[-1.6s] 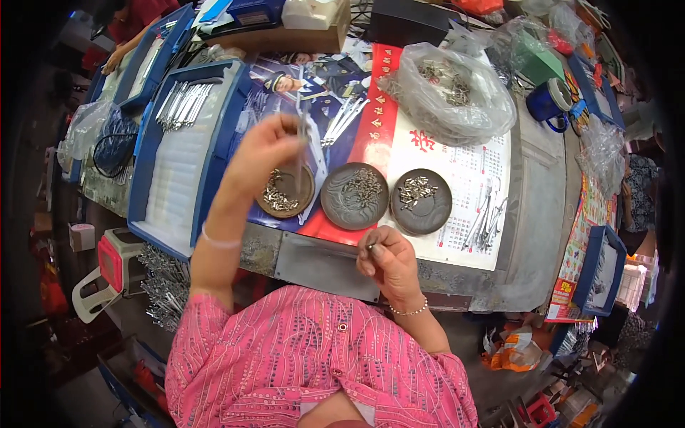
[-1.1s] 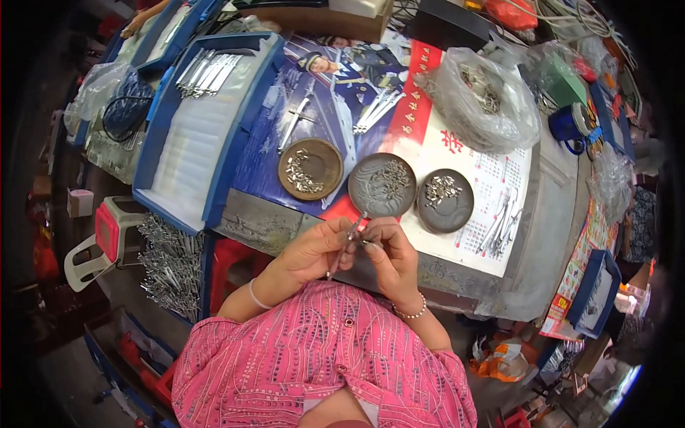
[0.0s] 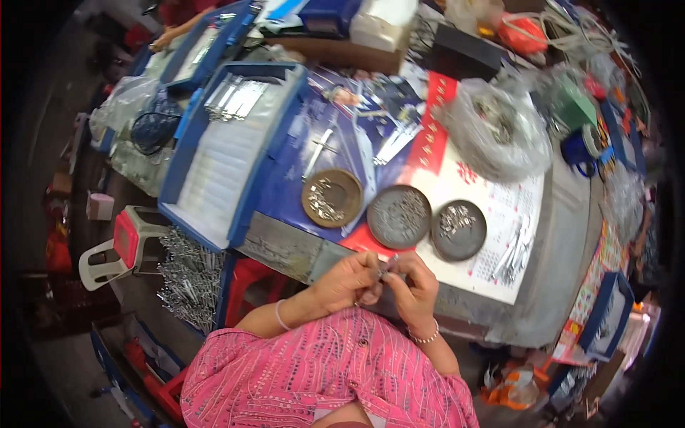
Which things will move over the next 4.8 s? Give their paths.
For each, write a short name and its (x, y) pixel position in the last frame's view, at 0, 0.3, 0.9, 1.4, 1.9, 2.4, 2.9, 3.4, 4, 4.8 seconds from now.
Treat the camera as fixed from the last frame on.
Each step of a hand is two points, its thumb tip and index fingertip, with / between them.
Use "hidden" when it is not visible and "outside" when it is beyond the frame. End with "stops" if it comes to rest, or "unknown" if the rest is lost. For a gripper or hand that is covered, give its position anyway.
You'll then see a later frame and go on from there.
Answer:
long silver metal rod: (380, 274) (381, 275) (381, 287) (384, 283) (370, 275) (369, 278) (371, 279) (371, 278) (362, 274) (362, 275)
left hand: (374, 268)/(374, 273) (373, 275)/(375, 276) (376, 278)/(382, 280) (375, 280)/(386, 281) (367, 267)/(381, 272) (364, 267)/(380, 268) (369, 270)/(381, 271) (368, 267)/(379, 262) (359, 262)/(367, 261) (357, 261)/(371, 261)
right hand: (386, 275)/(391, 271) (384, 278)/(390, 273) (384, 288)/(394, 282) (386, 287)/(392, 277) (386, 279)/(390, 269) (380, 279)/(387, 274) (385, 277)/(389, 268) (391, 277)/(388, 267) (452, 242)/(452, 235) (377, 274)/(379, 264)

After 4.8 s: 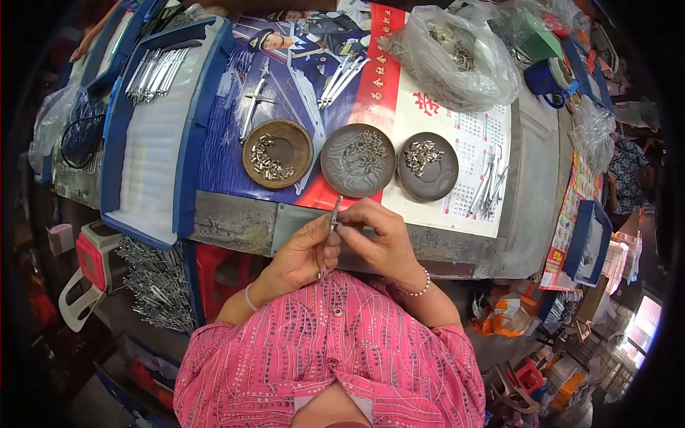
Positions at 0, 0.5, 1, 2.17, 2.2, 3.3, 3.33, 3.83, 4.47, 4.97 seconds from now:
long silver metal rod: (330, 234) (329, 236) (327, 235) (307, 233) (306, 233) (304, 232) (303, 232) (290, 228) (283, 226) (294, 225)
left hand: (321, 220)/(336, 218) (323, 223)/(338, 223) (319, 221)/(334, 215) (298, 221)/(307, 214) (298, 222)/(305, 214) (294, 216)/(306, 211) (294, 217)/(305, 208) (278, 219)/(289, 216) (275, 218)/(286, 214) (282, 217)/(293, 208)
right hand: (346, 231)/(346, 219) (345, 230)/(345, 220) (349, 228)/(343, 218) (357, 215)/(355, 204) (358, 214)/(357, 203) (357, 186)/(353, 175) (354, 188)/(349, 177) (291, 164)/(289, 158) (289, 160)/(289, 153) (363, 145)/(363, 137)

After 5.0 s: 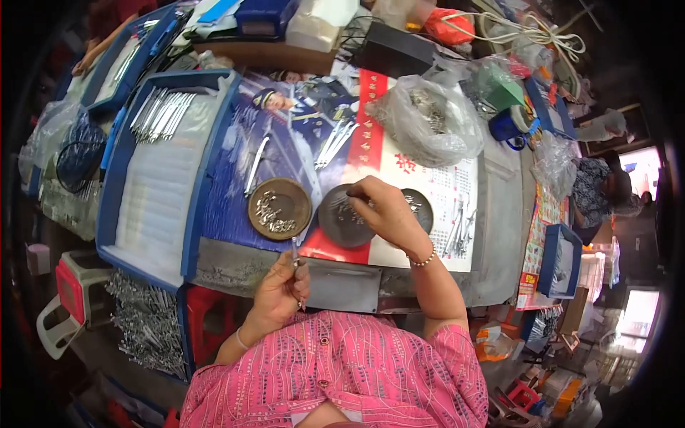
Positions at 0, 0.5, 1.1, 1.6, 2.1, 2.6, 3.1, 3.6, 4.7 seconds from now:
long silver metal rod: (298, 272) (298, 269) (326, 282) (336, 282) (328, 271) (328, 265) (327, 266) (328, 265) (324, 271)
thin metal pin: hidden hidden hidden hidden hidden hidden hidden (385, 235) (336, 265)
left hand: (287, 265)/(296, 257) (288, 250)/(300, 247) (315, 261)/(328, 262) (327, 261)/(337, 264) (319, 261)/(327, 258) (323, 252)/(328, 242) (321, 256)/(324, 252) (320, 256)/(329, 247) (312, 255)/(324, 251)
right hand: (355, 203)/(355, 195) (393, 379)/(388, 380) (395, 366)/(392, 368) (407, 364)/(407, 365) (432, 115)/(431, 111) (423, 115)/(423, 113) (434, 107)/(438, 105) (388, 236)/(387, 225) (343, 279)/(346, 266)

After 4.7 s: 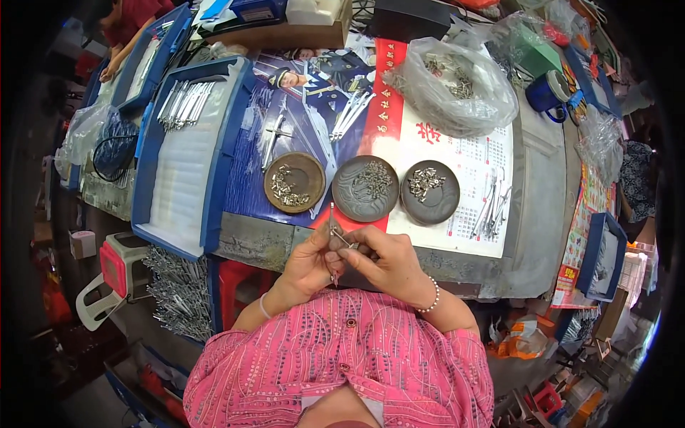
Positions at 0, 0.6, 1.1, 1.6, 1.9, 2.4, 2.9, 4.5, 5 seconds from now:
long silver metal rod: (333, 244) (347, 250) (350, 256) (328, 245) (327, 246) (323, 244) (257, 152) stops
thin metal pin: (341, 238) (345, 244) (349, 252) (333, 234) (329, 230) (324, 229) (253, 138) (259, 134) (259, 134)
left hand: (320, 227)/(334, 223) (341, 247)/(340, 247) (344, 260)/(346, 260) (322, 244)/(333, 239) (317, 240)/(331, 235) (318, 242)/(327, 233) (255, 149)/(249, 135) outside (287, 232)/(305, 230)
right hand: (348, 253)/(353, 239) (351, 258)/(354, 254) (350, 260)/(357, 259) (337, 241)/(338, 242) (334, 230)/(339, 241) (328, 230)/(332, 239) (340, 257)/(344, 256) (335, 279)/(339, 274) (379, 213)/(381, 209)

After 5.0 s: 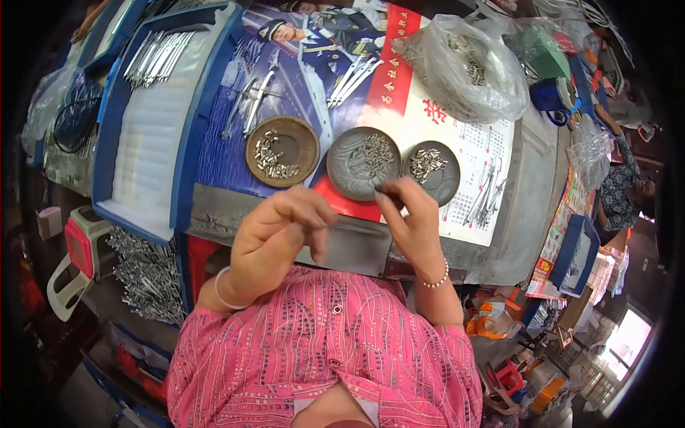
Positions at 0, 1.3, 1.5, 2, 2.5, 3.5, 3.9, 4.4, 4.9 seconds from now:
small metal fitting: (378, 190) (359, 205) (359, 201) (358, 205) (358, 201) (386, 183) (374, 197) (338, 222) (271, 207)
left hand: (294, 226)/(315, 223) (347, 214)/(355, 197) (344, 210)/(351, 199) (349, 205)/(355, 203) (351, 205)/(348, 201) (347, 175)/(348, 169) (354, 187)/(361, 172) (330, 230)/(331, 219) (262, 211)/(262, 207)
right hand: (383, 197)/(385, 191) (363, 208)/(366, 203) (362, 206)/(368, 204) (366, 210)/(374, 206) (366, 210)/(369, 200) (393, 185)/(398, 182) (378, 199)/(379, 195) (338, 225)/(337, 221) (293, 157)/(294, 152)

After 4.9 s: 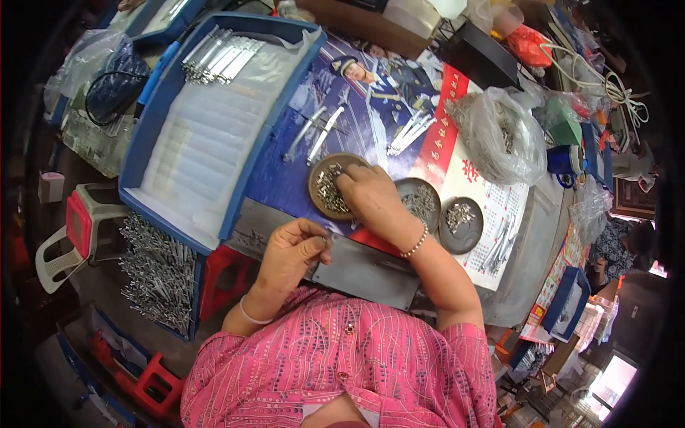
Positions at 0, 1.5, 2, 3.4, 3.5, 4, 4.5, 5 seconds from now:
long silver metal rod: hidden hidden hidden hidden (415, 136) (392, 134) (406, 234) (399, 268)
small metal fitting: (329, 238) (385, 247) (389, 254) (402, 254) (411, 258) (405, 268) (415, 255) (400, 261)
left hand: (320, 240)/(319, 236) (373, 242)/(377, 239) (381, 255)/(383, 248) (386, 252)/(391, 234) (398, 174)/(400, 160) (395, 117)/(395, 102) (399, 217)/(407, 204) (386, 255)/(396, 256)
right hand: (347, 194)/(349, 189) (390, 254)/(398, 248) (389, 262)/(397, 256) (407, 253)/(401, 259) (416, 258)/(411, 265) (410, 268)/(407, 269) (415, 261)/(418, 257) (401, 267)/(409, 263)

